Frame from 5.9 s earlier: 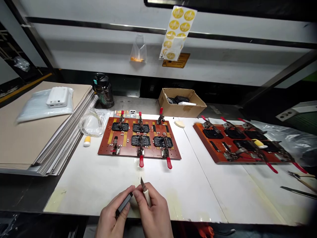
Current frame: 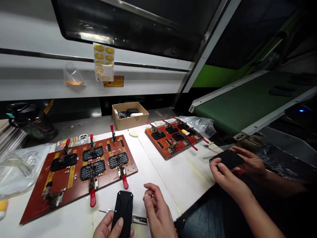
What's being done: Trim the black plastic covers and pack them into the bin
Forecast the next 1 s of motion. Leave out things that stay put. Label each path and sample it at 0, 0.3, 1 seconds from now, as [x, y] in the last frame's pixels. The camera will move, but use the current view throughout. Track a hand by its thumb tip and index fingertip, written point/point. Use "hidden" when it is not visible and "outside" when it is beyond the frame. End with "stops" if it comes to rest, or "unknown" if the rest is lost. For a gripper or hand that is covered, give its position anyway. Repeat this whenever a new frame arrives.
right hand: [146, 193]/[145, 185] [155, 198]/[153, 185] [215, 168]/[202, 168]

